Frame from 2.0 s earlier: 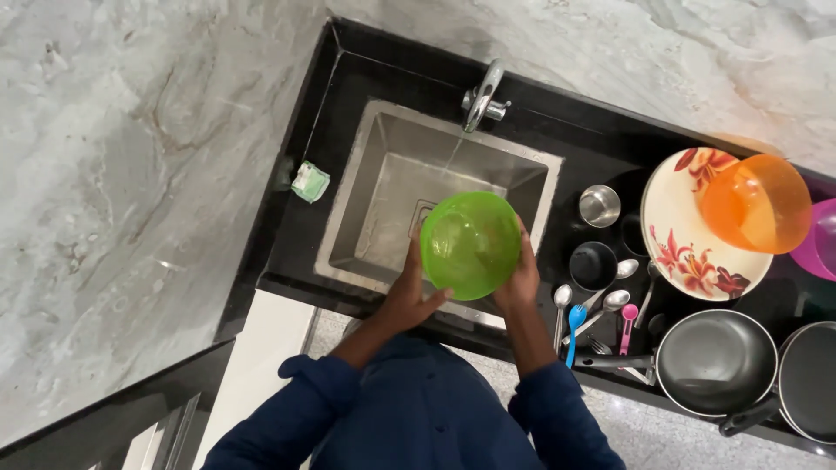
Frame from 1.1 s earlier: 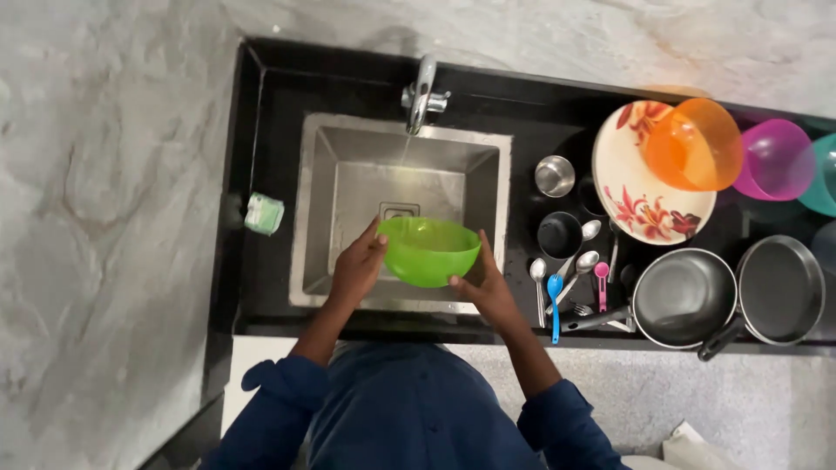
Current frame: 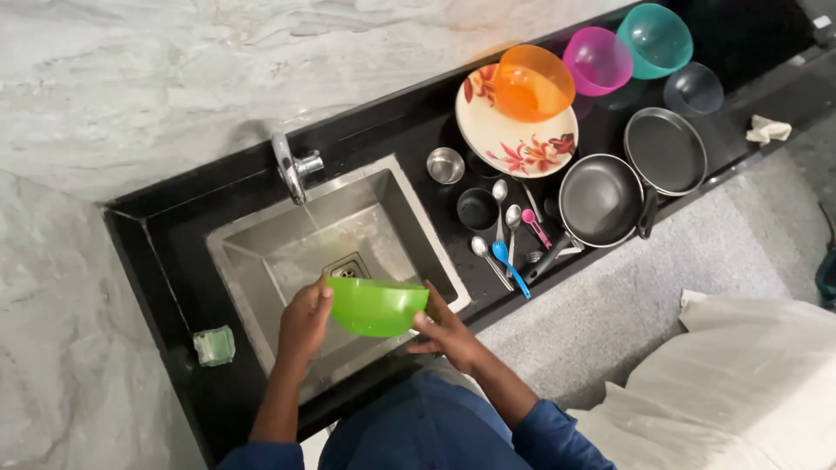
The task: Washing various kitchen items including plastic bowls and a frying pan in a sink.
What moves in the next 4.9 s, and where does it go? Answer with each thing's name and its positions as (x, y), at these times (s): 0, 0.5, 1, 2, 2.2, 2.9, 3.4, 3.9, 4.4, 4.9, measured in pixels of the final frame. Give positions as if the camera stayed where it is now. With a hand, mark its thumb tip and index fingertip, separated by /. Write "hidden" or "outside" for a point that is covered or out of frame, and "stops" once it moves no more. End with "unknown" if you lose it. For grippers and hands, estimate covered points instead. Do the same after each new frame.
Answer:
green plastic bowl: (376, 305) (497, 243) (670, 117) (622, 107) (628, 113) stops
pink plastic bowl: (598, 61) (598, 61) (598, 61) (598, 61) (598, 61) (610, 61) (645, 71) (453, 241) (341, 236) (298, 234)
left hand: (329, 288)/(326, 275) (404, 283)/(395, 259) (431, 255)/(422, 239) (442, 266)/(425, 250) (443, 265)/(426, 248) (373, 354)/(354, 340) (441, 316)/(427, 291) (389, 272)/(388, 265) (328, 270)/(312, 262) (295, 269)/(275, 257)
right hand: (420, 310)/(424, 282) (536, 247)/(523, 230) (670, 155)/(675, 143) (620, 128)/(633, 119) (628, 106)/(642, 92) (585, 88)/(586, 86) (631, 123)/(636, 115) (502, 275)/(496, 268) (465, 288)/(454, 273) (463, 289)/(454, 279)

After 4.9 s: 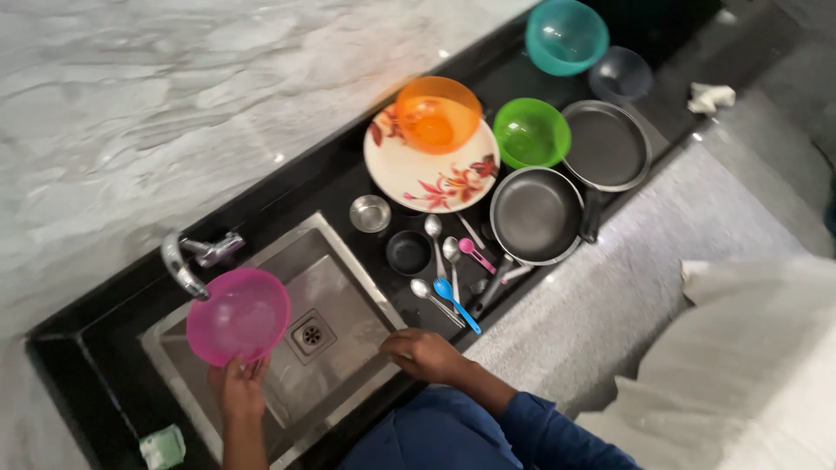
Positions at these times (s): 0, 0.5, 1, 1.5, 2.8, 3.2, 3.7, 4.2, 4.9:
pink plastic bowl: (239, 317) (250, 298) (260, 291) (264, 288) (324, 337) (320, 342) (315, 330) (301, 333) (294, 334)
left hand: (241, 353)/(223, 342) (244, 339)/(227, 329) (255, 338)/(233, 325) (256, 330)/(226, 312) (291, 356)/(280, 333) (303, 368)/(282, 337) (303, 360)/(283, 331) (290, 366)/(244, 344) (277, 355)/(254, 330)
right hand: (393, 361)/(383, 351) (384, 342)/(376, 331) (362, 335)/(355, 326) (356, 356)/(348, 345) (345, 382)/(316, 368) (333, 394)/(306, 380) (325, 385)/(309, 372) (328, 381)/(300, 371) (320, 382)/(285, 360)

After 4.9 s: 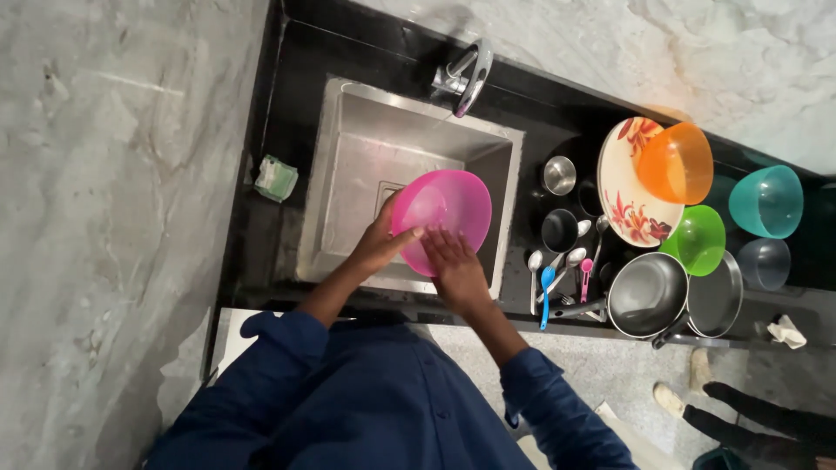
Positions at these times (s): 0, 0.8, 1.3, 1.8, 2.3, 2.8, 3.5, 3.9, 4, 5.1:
pink plastic bowl: (441, 222) (440, 220) (465, 228) (456, 250) (455, 248) (451, 243) (433, 210) (425, 196) (427, 184) (448, 166)
left hand: (416, 227)/(403, 189) (396, 221)/(417, 219) (447, 265)/(425, 211) (400, 257)/(402, 254) (415, 260)/(405, 229) (425, 272)/(399, 227) (434, 237)/(411, 198) (451, 231)/(439, 178) (443, 195)/(421, 143) (449, 205)/(439, 130)
right hand: (432, 276)/(424, 237) (472, 263)/(489, 228) (511, 235)/(484, 219) (511, 243)/(501, 222) (516, 252)/(481, 241) (502, 248)/(481, 235) (453, 236)/(447, 233) (459, 193)/(451, 190) (466, 176)/(454, 171) (486, 186)/(464, 173)

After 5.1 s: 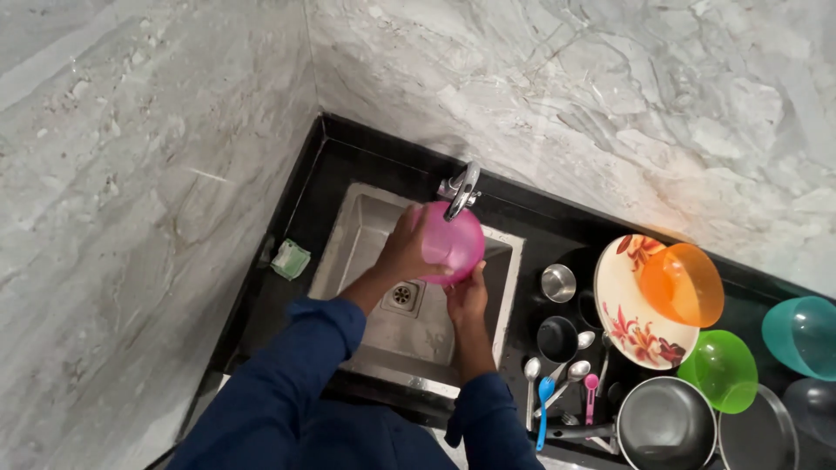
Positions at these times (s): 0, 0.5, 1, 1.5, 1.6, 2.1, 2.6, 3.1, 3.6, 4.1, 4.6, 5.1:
pink plastic bowl: (448, 243) (449, 232) (449, 232) (438, 242) (441, 241) (450, 237) (434, 241) (434, 234) (438, 241) (432, 262) (441, 340) (432, 331)
left hand: (446, 277)/(438, 210) (438, 274)/(430, 199) (442, 241)/(429, 200) (429, 260)/(438, 202) (428, 258)/(441, 201) (429, 265)/(410, 227) (402, 226)/(398, 228) (398, 232)/(400, 218) (403, 251)/(398, 219) (406, 270)/(398, 243) (410, 335)/(404, 309) (408, 327)/(399, 309)
right hand: (485, 263)/(465, 251) (470, 259)/(476, 244) (456, 258)/(465, 253) (436, 261)/(481, 225) (436, 261)/(479, 225) (460, 254)/(473, 252) (479, 257)/(462, 250) (474, 254)/(476, 236) (481, 256)/(475, 243) (473, 283)/(469, 270) (417, 352)/(411, 325) (421, 348)/(416, 328)

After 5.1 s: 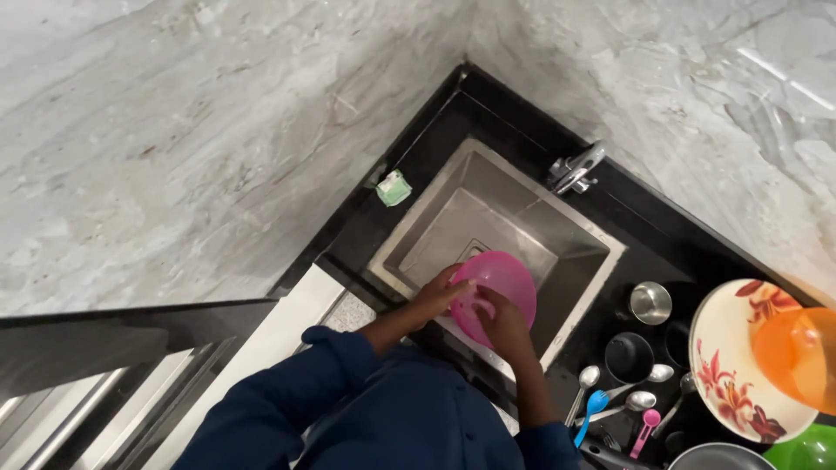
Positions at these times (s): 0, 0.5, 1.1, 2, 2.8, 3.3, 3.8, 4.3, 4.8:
pink plastic bowl: (492, 298) (494, 292) (487, 291) (492, 278) (507, 290) (501, 294) (498, 299) (498, 293) (490, 292)
left hand: (472, 285)/(466, 267) (463, 278)/(462, 263) (460, 280)/(461, 273) (466, 274)/(463, 235) (479, 316)/(459, 265) (470, 291)/(464, 263) (470, 300)/(474, 271) (470, 304)/(465, 259) (466, 276)/(469, 250)
right hand: (477, 308)/(478, 288) (440, 225)/(441, 201) (394, 235)/(410, 200) (452, 324)/(459, 292) (479, 330)/(477, 311) (498, 343)/(491, 324) (481, 344)/(480, 317) (469, 332)/(471, 308) (443, 325)/(478, 292)

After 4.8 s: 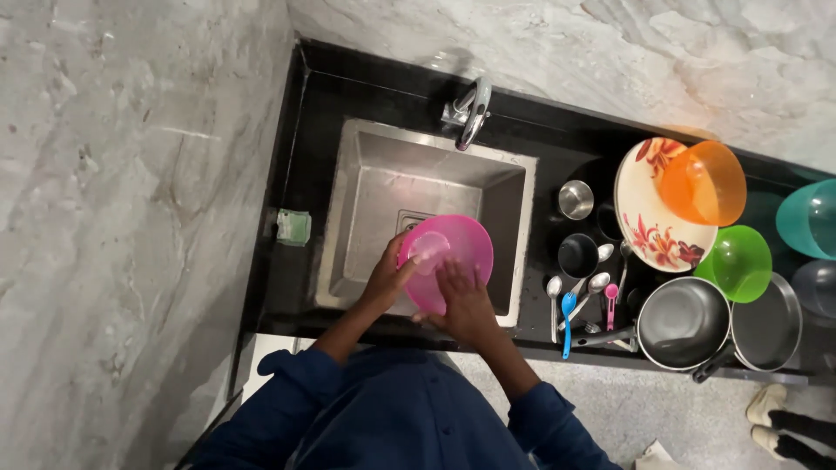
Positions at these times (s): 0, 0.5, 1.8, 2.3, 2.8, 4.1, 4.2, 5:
pink plastic bowl: (445, 264) (452, 268) (455, 288) (457, 292) (444, 264) (479, 262) (504, 257) (785, 226)
left hand: (416, 259)/(408, 231) (419, 245)/(419, 235) (414, 293)/(420, 261) (422, 284)/(424, 257) (406, 256)/(407, 241) (409, 215)/(410, 194) (406, 213)/(410, 198) (423, 196)/(414, 173)
right hand: (417, 319)/(435, 269) (452, 326)/(448, 307) (488, 297)/(514, 268) (445, 286)/(448, 276) (438, 309)/(492, 260) (491, 298)/(472, 287) (503, 304)/(493, 292) (744, 274)/(757, 267)

